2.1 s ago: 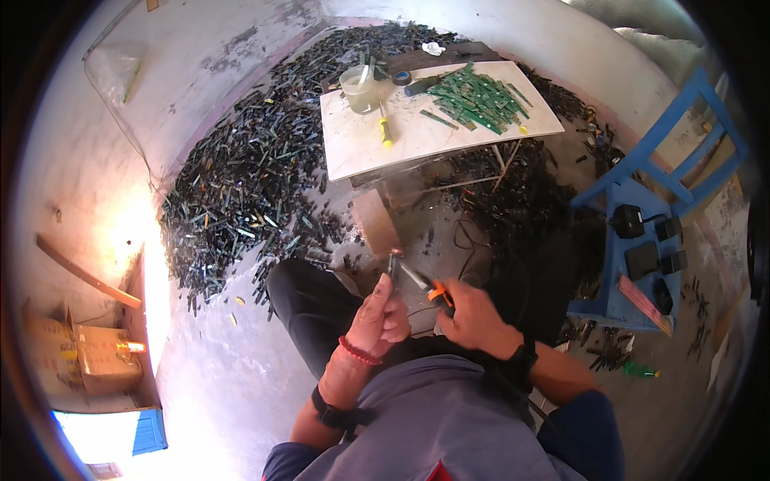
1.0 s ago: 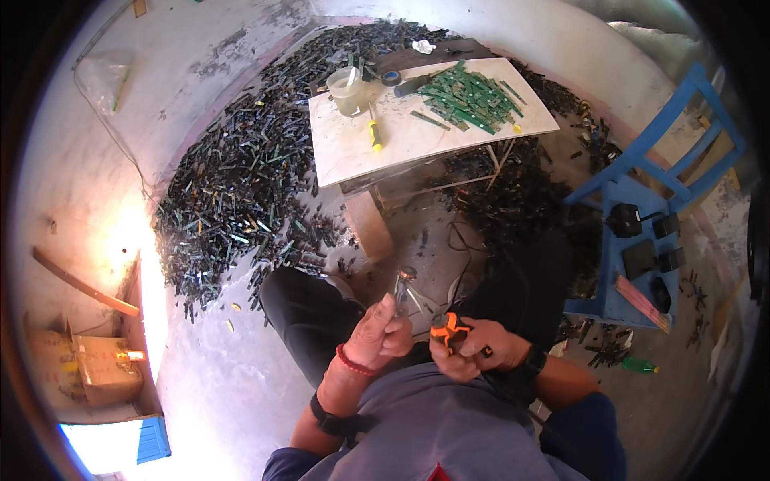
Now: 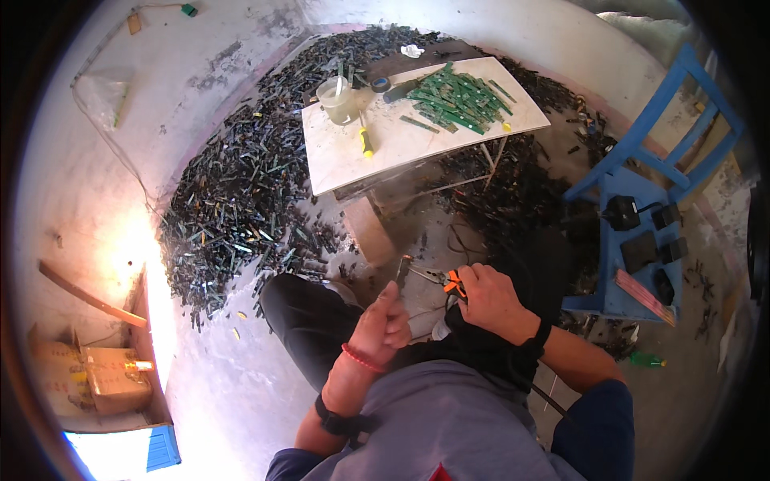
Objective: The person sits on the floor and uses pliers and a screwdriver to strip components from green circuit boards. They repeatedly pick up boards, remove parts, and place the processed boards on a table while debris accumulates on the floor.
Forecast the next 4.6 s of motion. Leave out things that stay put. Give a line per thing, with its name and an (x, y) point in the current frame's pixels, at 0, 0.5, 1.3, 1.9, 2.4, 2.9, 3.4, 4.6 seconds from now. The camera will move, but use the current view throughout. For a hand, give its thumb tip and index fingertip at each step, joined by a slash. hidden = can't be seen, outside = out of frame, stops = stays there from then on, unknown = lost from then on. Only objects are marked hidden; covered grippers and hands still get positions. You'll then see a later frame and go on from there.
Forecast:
orange-handled pliers: (450, 284) (449, 297) (438, 308) (451, 290) (419, 313) (431, 313) (434, 313) (411, 331)
dark circuit board strip: (402, 274) (398, 292) (392, 294) (406, 292) (388, 284) (398, 282) (400, 291) (390, 297)
left hand: (387, 285)/(388, 316) (383, 291)/(394, 319) (396, 308)/(385, 284) (393, 285)/(404, 312) (397, 304)/(384, 281) (396, 289)/(403, 286) (387, 282)/(396, 317) (378, 287)/(395, 306)
right hand: (464, 299)/(465, 278) (465, 316)/(469, 295) (453, 333)/(444, 334) (472, 303)/(471, 285) (426, 339)/(417, 336) (445, 334)/(430, 334) (436, 333)/(425, 333) (420, 345)/(402, 352)

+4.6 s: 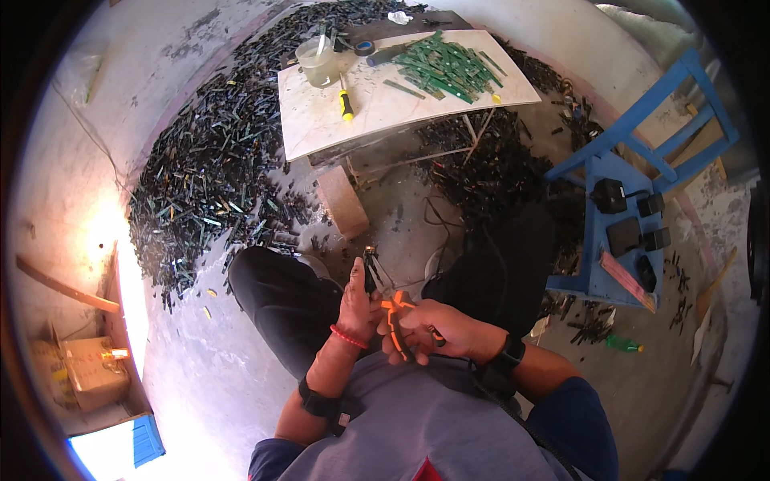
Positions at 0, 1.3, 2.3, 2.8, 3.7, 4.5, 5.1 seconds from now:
orange-handled pliers: (393, 307) (402, 306) (418, 306) (426, 303) (408, 316) (403, 308) (408, 308)
dark circuit board strip: (368, 269) (372, 269) (382, 283) (383, 279) stops
left hand: (356, 258)/(373, 280) (358, 258)/(377, 288) (369, 271)/(378, 309) (371, 267)/(377, 305) stops
right hand: (404, 322)/(384, 330) (412, 323)/(395, 333) (432, 325)/(432, 317) (435, 323)/(422, 327) (414, 330)/(397, 336) (410, 319)/(391, 330) (416, 325)/(403, 331)

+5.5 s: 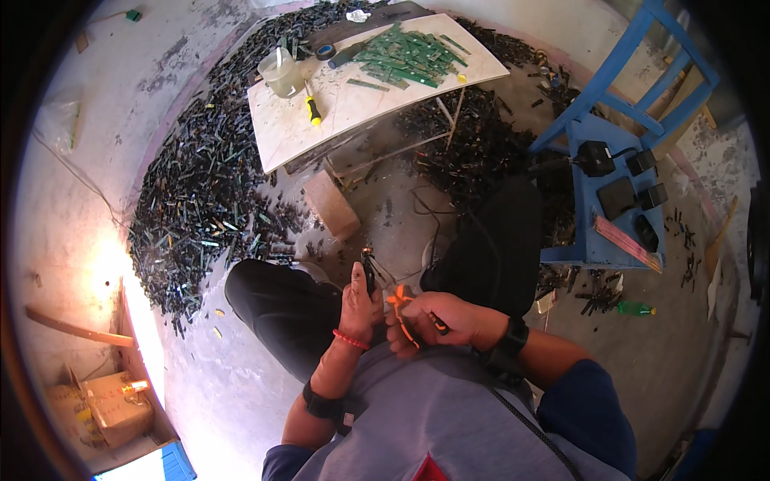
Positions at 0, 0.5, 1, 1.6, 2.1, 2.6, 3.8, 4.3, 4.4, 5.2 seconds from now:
orange-handled pliers: (398, 301) (409, 288) (424, 266) (424, 277) (412, 322) (410, 299) (401, 316) (401, 290) (400, 289) (417, 252)
dark circuit board strip: (368, 272) (371, 271) (376, 280) (340, 280) (357, 284) (369, 273) (354, 278) (368, 255) stops
left hand: (355, 264)/(373, 294) (374, 290)/(362, 269) (363, 270)/(370, 307) (337, 268)/(348, 298) (347, 264)/(366, 285) (361, 264)/(368, 284) (349, 250)/(376, 275) (355, 249)/(372, 270) (354, 250)/(366, 276) (355, 254)/(359, 288)
right hand: (404, 310)/(389, 321) (420, 312)/(416, 307) (448, 269)/(446, 259) (438, 300)/(428, 297) (435, 339)/(419, 341) (430, 314)/(428, 301) (422, 333)/(401, 339) (413, 314)/(396, 312) (409, 311)/(396, 309) (439, 265)/(440, 251)

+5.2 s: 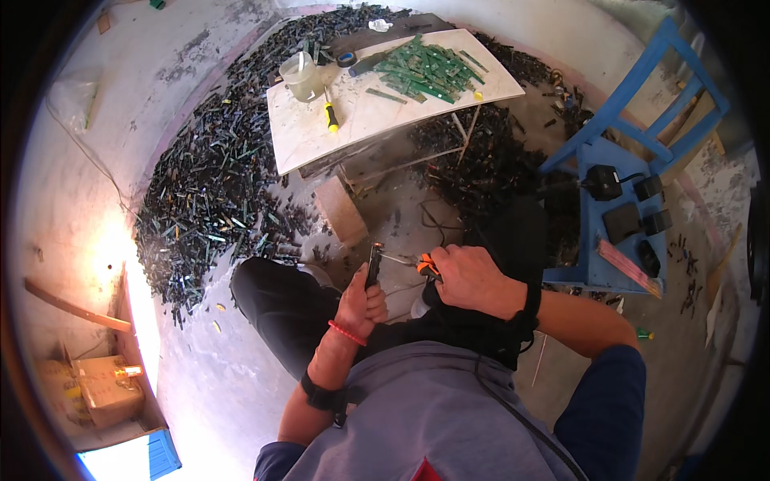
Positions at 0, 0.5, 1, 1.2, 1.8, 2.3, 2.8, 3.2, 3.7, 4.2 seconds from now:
orange-handled pliers: (422, 265) (429, 293) (422, 308) (420, 307) (420, 321) (419, 331) (422, 308) (424, 301) (421, 321) (409, 293)
dark circuit board strip: (374, 266) (349, 274) (378, 280) (379, 282) (383, 293) (391, 282) (409, 283) (400, 273) (376, 286) (381, 260)
left hand: (362, 262)/(363, 296) (349, 265)/(363, 295) (365, 277)/(370, 294) (366, 282)/(374, 293) (378, 274)/(371, 292) (385, 268)/(385, 295) (409, 280)/(403, 290) (384, 252)/(395, 284) (360, 253)/(378, 278) (365, 259)/(385, 288)
right hand: (443, 278)/(445, 265) (441, 309)/(432, 314) (436, 324)/(425, 331) (437, 321)/(426, 330) (434, 335)/(426, 343) (436, 348)/(431, 349) (448, 319)/(447, 306) (448, 314)/(444, 306) (440, 335)/(427, 343) (419, 316)/(406, 313)

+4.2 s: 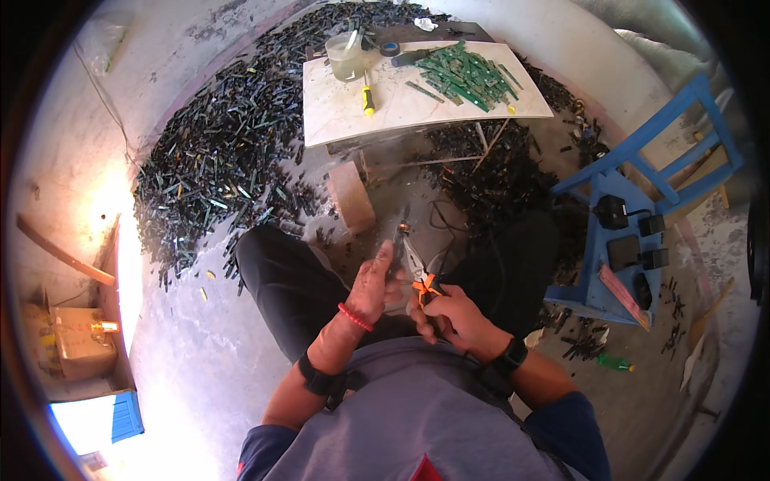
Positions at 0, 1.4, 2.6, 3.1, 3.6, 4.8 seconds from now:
orange-handled pliers: (423, 284) (408, 294) (404, 289) (407, 294) (415, 297) (426, 267)
dark circuit board strip: (398, 248) (383, 258) stops
left hand: (383, 243)/(397, 276) (369, 249)/(382, 282) (385, 286)/(378, 248) (373, 250)/(383, 285) (376, 259)/(381, 282) (384, 273)/(379, 265)
right hand: (430, 308)/(417, 304) (417, 309)/(391, 316) (418, 299)/(388, 307) (421, 297)/(395, 308) (422, 307)/(407, 316) (444, 291)/(452, 277)

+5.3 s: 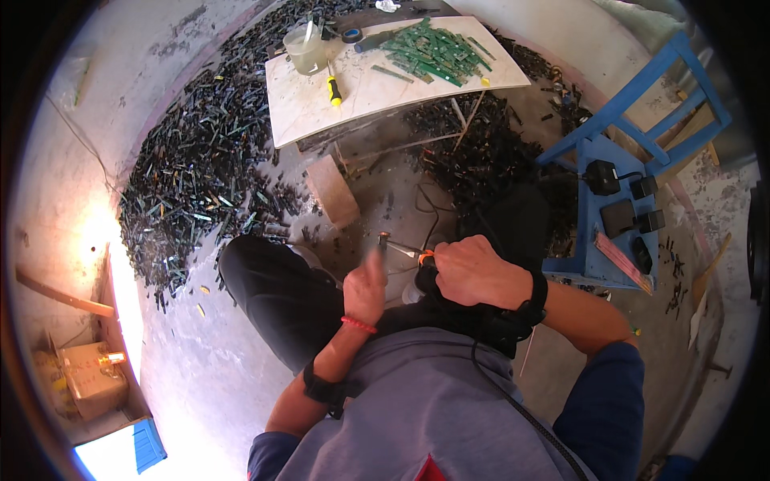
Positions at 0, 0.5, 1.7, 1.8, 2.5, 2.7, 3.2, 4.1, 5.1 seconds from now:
orange-handled pliers: (420, 256) (422, 257) (422, 259) (422, 259) (412, 257) (411, 258) (412, 259) (426, 207) (364, 76)
dark circuit board strip: (381, 249) (383, 248) (381, 257) (381, 257) (378, 249) (378, 249) (375, 249) (368, 246) (328, 141)
left hand: (376, 259)/(379, 273) (378, 253)/(381, 279) (369, 250)/(379, 282) (372, 252)/(380, 282) (374, 254)/(383, 284) (378, 265)/(378, 268) (371, 252)/(379, 279) (358, 242)/(366, 272) (320, 142)/(327, 158)
right hand: (452, 276)/(453, 273) (443, 274)/(450, 271) (447, 281)/(453, 271) (447, 281)/(452, 269) (442, 278)/(439, 267) (441, 278)/(438, 265) (433, 273)/(440, 265) (440, 235)/(438, 213) (358, 93)/(360, 74)

